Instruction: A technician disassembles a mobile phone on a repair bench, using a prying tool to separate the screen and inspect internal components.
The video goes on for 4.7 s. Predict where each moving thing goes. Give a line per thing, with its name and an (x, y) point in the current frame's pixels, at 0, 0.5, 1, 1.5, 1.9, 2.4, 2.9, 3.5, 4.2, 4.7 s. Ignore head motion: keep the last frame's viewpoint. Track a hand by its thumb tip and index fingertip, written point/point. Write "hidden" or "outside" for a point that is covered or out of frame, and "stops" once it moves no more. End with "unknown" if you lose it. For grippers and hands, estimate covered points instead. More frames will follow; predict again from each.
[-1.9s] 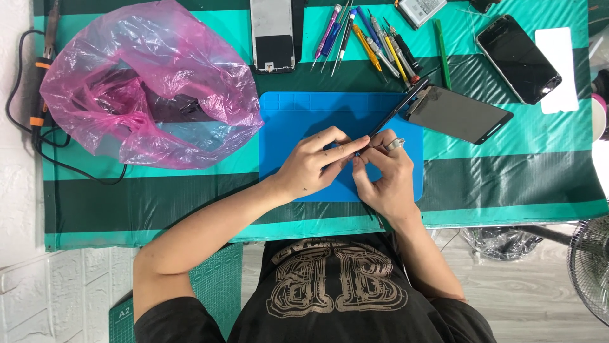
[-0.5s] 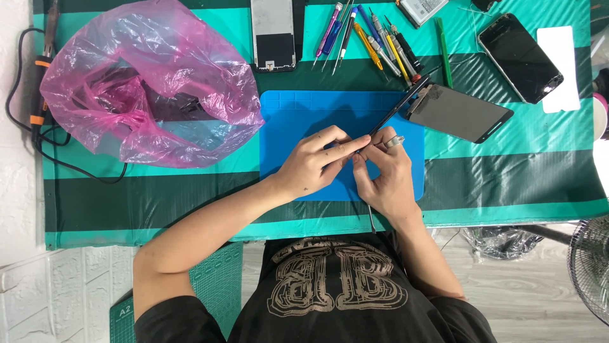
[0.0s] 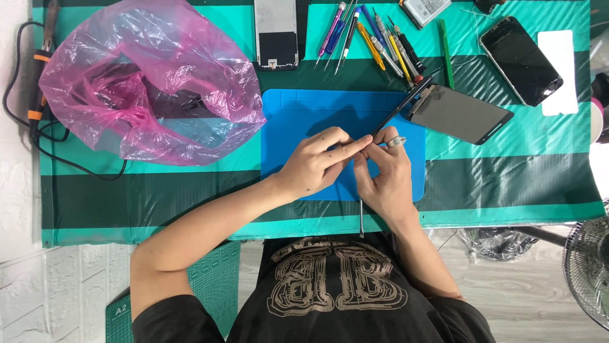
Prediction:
black phone with loose attached screen: (390, 115) (392, 114) (382, 112) (380, 111) (381, 105) (376, 101) (369, 107) (364, 124) (357, 134) (363, 133)
thin metal prying tool: (362, 198) (363, 198) (448, 155) (442, 153) (426, 151) (424, 142) (470, 104) (465, 130) (432, 160) (432, 163)
left hand: (350, 148)/(371, 138) (352, 149)/(372, 134) (336, 127)/(345, 111) (330, 117)/(343, 105) (332, 108)/(343, 92) (331, 115)/(338, 94) (331, 119)/(338, 97) (313, 130)/(325, 110) (305, 134)/(319, 117) (311, 140)/(334, 126)
right hand: (363, 150)/(363, 167) (372, 145)/(371, 165) (449, 154)/(439, 149) (436, 148)/(427, 151) (395, 150)/(401, 153) (401, 146)/(402, 150) (410, 104)/(414, 99) (400, 117)/(413, 117) (386, 132)/(390, 149) (378, 133)/(383, 151)

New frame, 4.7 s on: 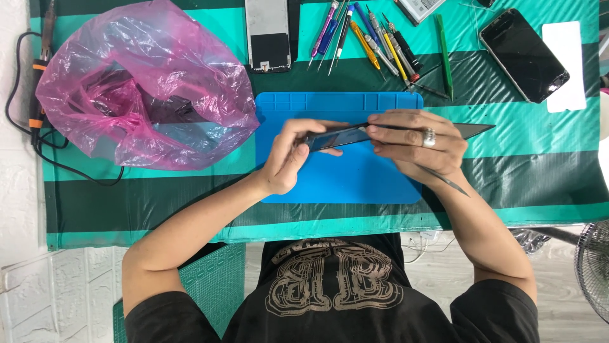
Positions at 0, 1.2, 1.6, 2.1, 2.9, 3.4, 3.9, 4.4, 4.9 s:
black phone with loose attached screen: (354, 134) (350, 128) (350, 127) (350, 126) (352, 130) (345, 126) (351, 123) (351, 116) (357, 123)
thin metal prying tool: (422, 167) (395, 180) (393, 180) (388, 182) (383, 109) (384, 174) (391, 179) (410, 136) (417, 122)
left hand: (302, 143)/(325, 128) (317, 137)/(346, 123) (319, 140)/(346, 123) (322, 142)/(348, 122) (325, 142)/(349, 122) (318, 133)/(343, 115) (323, 140)/(347, 118) (355, 156)/(352, 95) (348, 192)/(366, 109)
right hand: (366, 136)/(372, 154) (352, 145)/(354, 155) (358, 144)/(356, 154) (359, 144)/(356, 153) (360, 125)/(359, 124) (352, 138)/(352, 146) (351, 146)/(355, 156) (361, 120)/(375, 124) (368, 126)/(384, 122)

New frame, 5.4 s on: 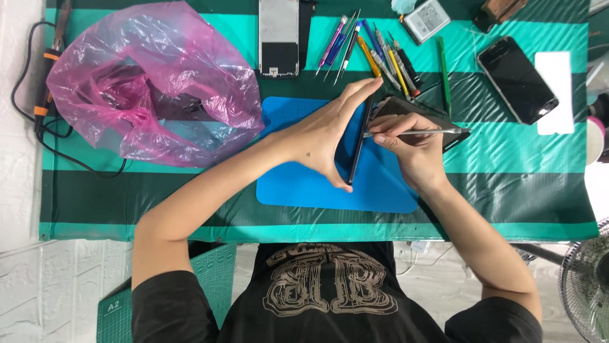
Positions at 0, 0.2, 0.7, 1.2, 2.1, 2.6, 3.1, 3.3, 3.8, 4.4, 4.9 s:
thin metal prying tool: (417, 132) (412, 132) (417, 141) (421, 143) (418, 124) (422, 144) (418, 154) (419, 154) (419, 151) (416, 149) (414, 123)
left hand: (356, 197)/(376, 81) (362, 196)/(372, 92) (362, 191)/(375, 98) stops
right hand: (376, 139)/(388, 137) (374, 140)/(381, 133) (372, 140)/(382, 138) (371, 137)/(375, 142) (367, 136)/(373, 135) (366, 148)/(371, 147) (364, 149)/(374, 151) (365, 148)/(369, 152) (370, 140)/(378, 145) (371, 139)/(379, 143) (373, 134)/(382, 133)

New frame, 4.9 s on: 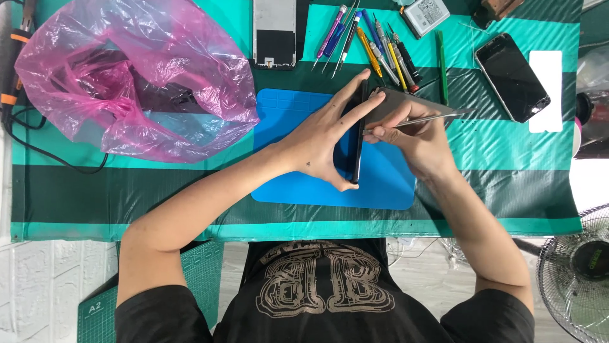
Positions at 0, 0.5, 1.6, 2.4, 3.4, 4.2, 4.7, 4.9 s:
thin metal prying tool: (419, 120) (428, 129) (416, 138) (428, 122) (443, 113) (427, 141) (430, 147) (427, 148)
right hand: (376, 131)/(385, 129) (371, 136)/(381, 135) (372, 138)/(383, 139) (370, 134)/(376, 135) (378, 150)/(385, 151) (377, 140)/(381, 136) (377, 140)/(377, 137) (372, 142)/(373, 138)

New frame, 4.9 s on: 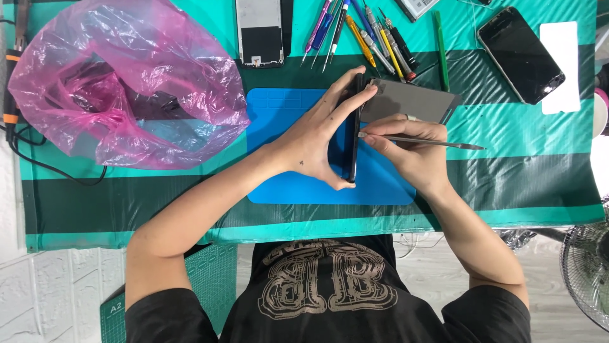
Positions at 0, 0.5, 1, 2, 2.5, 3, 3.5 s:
thin metal prying tool: (422, 141) (425, 137) (428, 128) (409, 123) (423, 143) (418, 149) (420, 148)
right hand: (365, 138)/(366, 133) (363, 140)/(365, 136) (361, 140)/(362, 135) (358, 139)/(356, 139) (375, 137)/(377, 141) (371, 144)/(374, 146) (373, 142)/(375, 146)

